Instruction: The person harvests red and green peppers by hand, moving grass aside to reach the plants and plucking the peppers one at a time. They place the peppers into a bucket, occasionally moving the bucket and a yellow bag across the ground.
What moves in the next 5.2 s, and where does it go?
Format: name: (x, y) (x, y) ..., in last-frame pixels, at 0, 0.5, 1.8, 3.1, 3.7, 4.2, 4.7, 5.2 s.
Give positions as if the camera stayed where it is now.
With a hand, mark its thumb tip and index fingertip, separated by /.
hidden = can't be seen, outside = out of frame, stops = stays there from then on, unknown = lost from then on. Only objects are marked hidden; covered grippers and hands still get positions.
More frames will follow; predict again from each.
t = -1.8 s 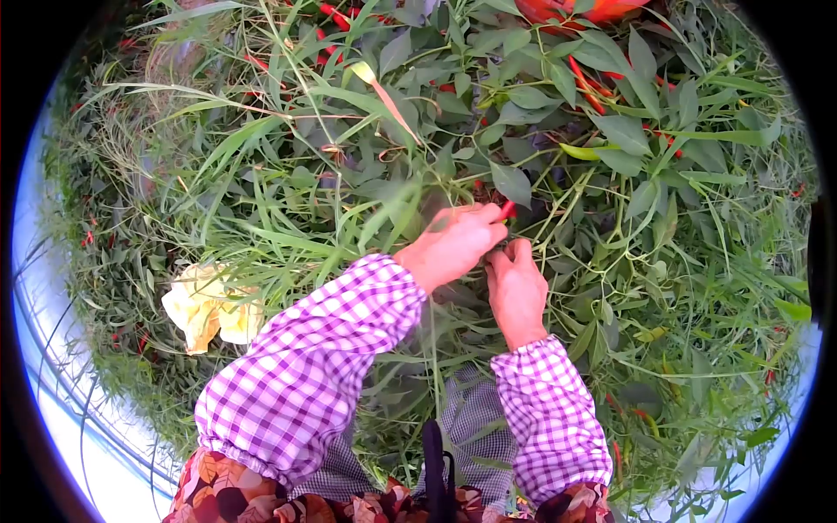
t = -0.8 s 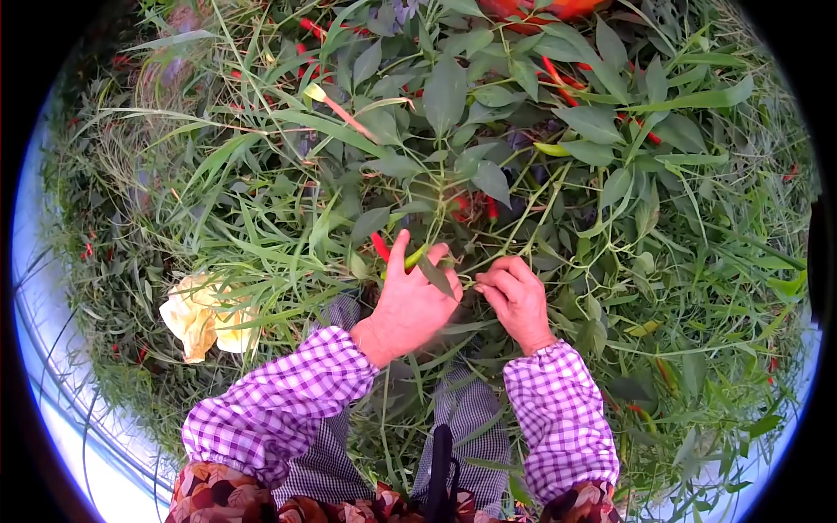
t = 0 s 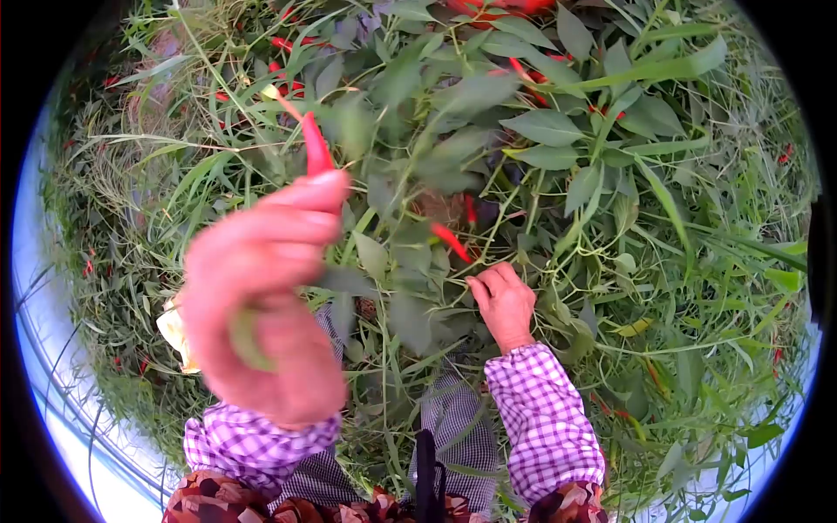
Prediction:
curved red chili pepper: (316, 149) (416, 239) hidden hidden hidden hidden hidden hidden
red chili pepper: (451, 241) (451, 241) (451, 241) hidden (445, 262) (383, 354) (327, 376) (250, 365)
left hand: (291, 281)/(310, 239) (473, 228)/(479, 221) (431, 330)/(433, 320) (437, 214)/(428, 210) (407, 191)/(403, 178) (390, 310)/(397, 279) (378, 387)/(383, 352) (275, 335)/(303, 242)
right hand: (473, 280)/(481, 280) (472, 283)/(481, 282) (471, 250)/(475, 240) (451, 218)/(455, 213) (433, 299)/(433, 290) (385, 387)/(390, 380) (391, 372)/(401, 352) (294, 399)/(319, 315)

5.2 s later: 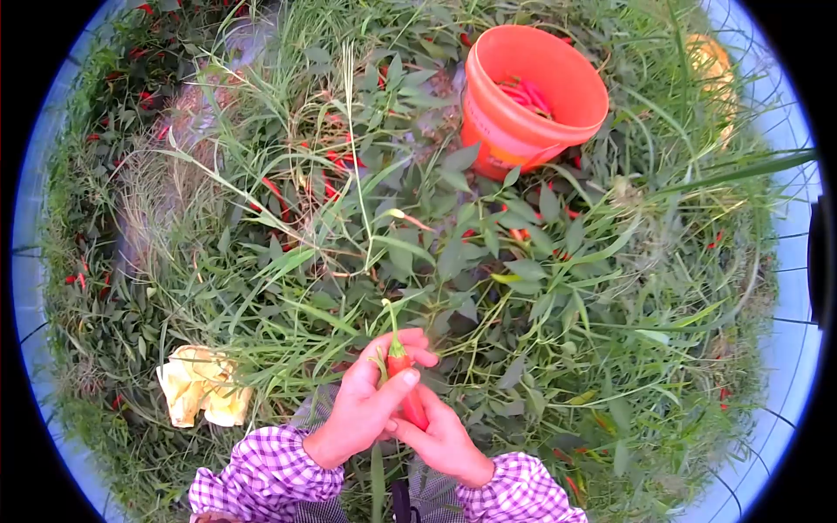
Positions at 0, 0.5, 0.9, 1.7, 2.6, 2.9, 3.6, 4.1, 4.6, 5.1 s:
red chili pepper: (405, 386) (557, 75) hidden hidden hidden hidden hidden hidden hidden hidden
left hand: (412, 373)/(412, 333) (344, 368)/(346, 345) (369, 438)/(380, 410) (403, 426)/(407, 399) (419, 443)/(419, 428) (419, 428)/(417, 407) (428, 425)/(428, 417) (435, 439)/(438, 424) (419, 422)/(428, 391) (425, 435)/(440, 415)
right hand: (388, 420)/(398, 374) (597, 106)/(583, 117) (427, 367)/(438, 347) (478, 402)/(463, 385) (419, 403)/(425, 384) (434, 416)/(435, 402) (422, 367)/(423, 341) (470, 399)/(479, 397) (454, 390)/(456, 380) (457, 399)/(467, 398)

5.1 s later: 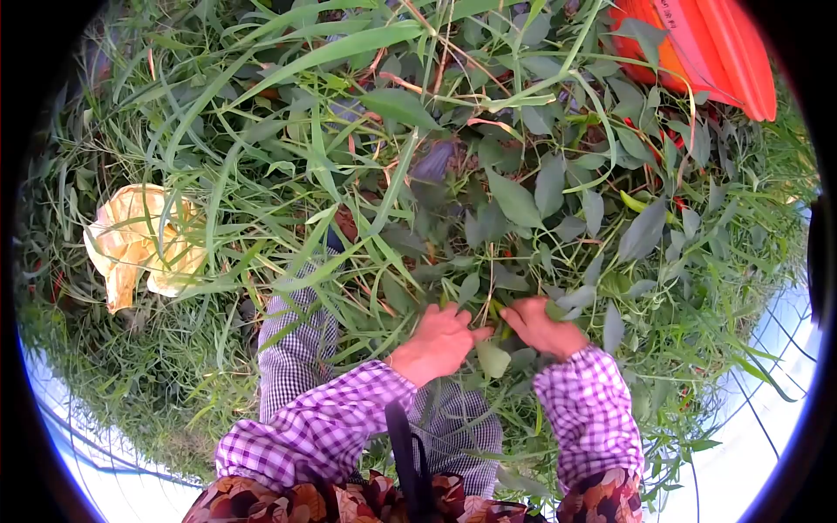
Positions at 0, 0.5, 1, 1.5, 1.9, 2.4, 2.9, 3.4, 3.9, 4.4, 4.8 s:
long orange-red chili pepper: hidden hidden (493, 285) (517, 289) (521, 306) (468, 285) (452, 293) (439, 252) (451, 258) (447, 239) (468, 279)
small red chili pepper: hidden hidden hidden (474, 242) (474, 242) hidden hidden hidden (468, 270) (437, 271) hidden
left hand: (459, 358)/(483, 332) (459, 367)/(483, 335) (477, 368)/(485, 332) (471, 366)/(491, 325) (483, 354)/(498, 325) (477, 304)/(478, 316) (459, 311)/(461, 321) (441, 277)/(437, 266) (454, 277)/(447, 278) (442, 266)/(444, 242) (467, 283)/(454, 237)
right hand: (505, 313)/(516, 315) (489, 277)/(498, 267) (507, 295)/(515, 291) (536, 313)/(546, 304) (532, 333)/(539, 322) (482, 348)/(482, 330) (465, 222)/(472, 218) (466, 233)/(467, 224) (452, 308)/(456, 296) (459, 312)/(466, 301) (454, 296)/(456, 258)

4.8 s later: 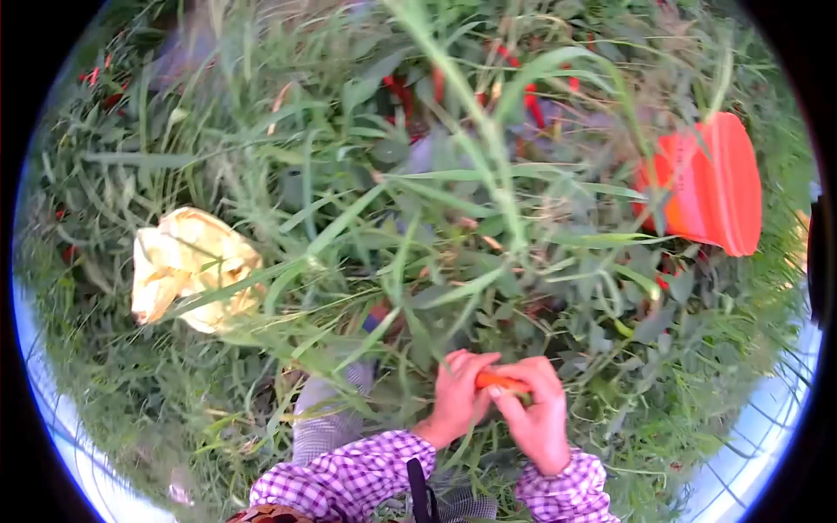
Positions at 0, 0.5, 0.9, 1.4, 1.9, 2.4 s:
long orange-red chili pepper: (502, 383) (807, 228) hidden hidden hidden hidden
left hand: (495, 386)/(493, 353) (538, 388)/(539, 359) (546, 371)/(549, 337) (397, 278)/(391, 275) (472, 330)/(473, 312) (483, 319)/(495, 315)

